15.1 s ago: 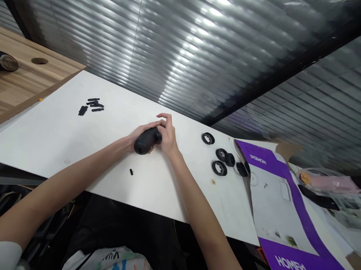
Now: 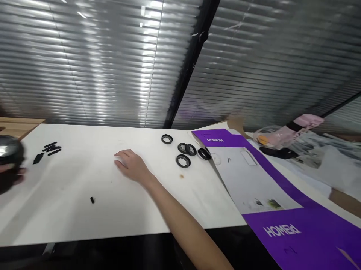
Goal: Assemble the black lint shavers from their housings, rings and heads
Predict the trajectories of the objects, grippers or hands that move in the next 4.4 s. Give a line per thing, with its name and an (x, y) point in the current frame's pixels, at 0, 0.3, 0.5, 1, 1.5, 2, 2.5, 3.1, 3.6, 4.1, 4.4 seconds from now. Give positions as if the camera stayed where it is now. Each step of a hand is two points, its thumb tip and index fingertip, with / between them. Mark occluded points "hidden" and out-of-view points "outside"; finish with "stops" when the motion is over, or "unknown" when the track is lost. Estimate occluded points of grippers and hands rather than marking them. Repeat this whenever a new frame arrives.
black lint shaver with silver head: hidden hidden (112, 147) (119, 150) (123, 157) (115, 157) (116, 159) (117, 158) (117, 157) (123, 159) (120, 164)
black plastic ring: (167, 139) (166, 139) (166, 138) (145, 142) (144, 143) (131, 158) (130, 155) (130, 155) (129, 154) (135, 145) (130, 152)
right hand: (116, 160)/(113, 157) (149, 141)/(148, 135) (158, 144)/(158, 140) (146, 138)/(152, 146) (150, 134)/(148, 139) (132, 147)/(137, 149) (133, 147)/(132, 148) (129, 160)/(128, 151) (128, 157)/(128, 149) (134, 147)/(137, 141) (132, 147)/(131, 145)

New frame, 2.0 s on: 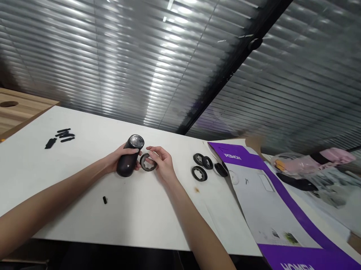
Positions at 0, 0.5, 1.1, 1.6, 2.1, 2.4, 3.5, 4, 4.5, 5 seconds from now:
black lint shaver with silver head: (129, 156) (129, 159) (130, 157) (130, 156) (136, 160) (133, 165) (130, 159) (132, 155) (129, 151) (127, 150)
black plastic ring: (148, 162) (146, 158) (145, 158) (145, 156) (153, 148) (148, 155) (145, 154) (139, 145) (137, 142) (134, 142)
left hand: (141, 150)/(139, 148) (139, 156)/(138, 150) (142, 158)/(141, 149) (142, 155)/(140, 146) (140, 145)/(143, 149) (143, 147)/(145, 158) (142, 144)/(142, 157) (138, 138)/(141, 142) (133, 136)/(134, 135) unknown
right hand: (150, 150)/(152, 152) (148, 149)/(146, 149) (141, 162)/(141, 151) (141, 158)/(141, 149) (150, 149)/(151, 142) (150, 149)/(145, 146) (144, 155)/(141, 143) (135, 128)/(131, 137) (135, 134)/(128, 134) (133, 134)/(127, 135)

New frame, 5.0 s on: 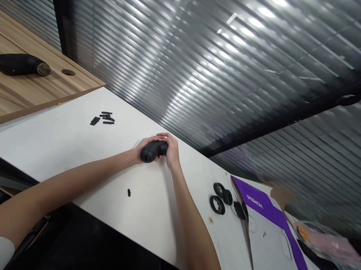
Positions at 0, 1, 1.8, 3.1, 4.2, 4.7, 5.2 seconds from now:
right hand: (164, 139)/(157, 137) (167, 136)/(162, 137) (168, 136)/(160, 134) (165, 136)/(162, 136) (170, 137)/(165, 134) (168, 135)/(161, 139) (166, 134)/(162, 142)

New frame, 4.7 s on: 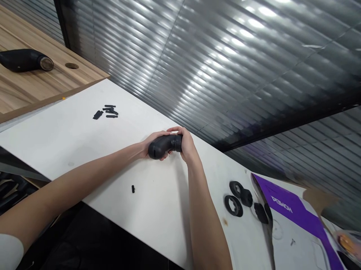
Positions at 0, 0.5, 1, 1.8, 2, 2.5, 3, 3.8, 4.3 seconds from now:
right hand: (176, 129)/(170, 132) (174, 127)/(170, 136) (173, 132)/(169, 138) (175, 134)/(171, 139) (176, 134)/(170, 128) (173, 131)/(161, 132) (174, 129)/(163, 133) (175, 129)/(166, 131) (174, 129)/(166, 136)

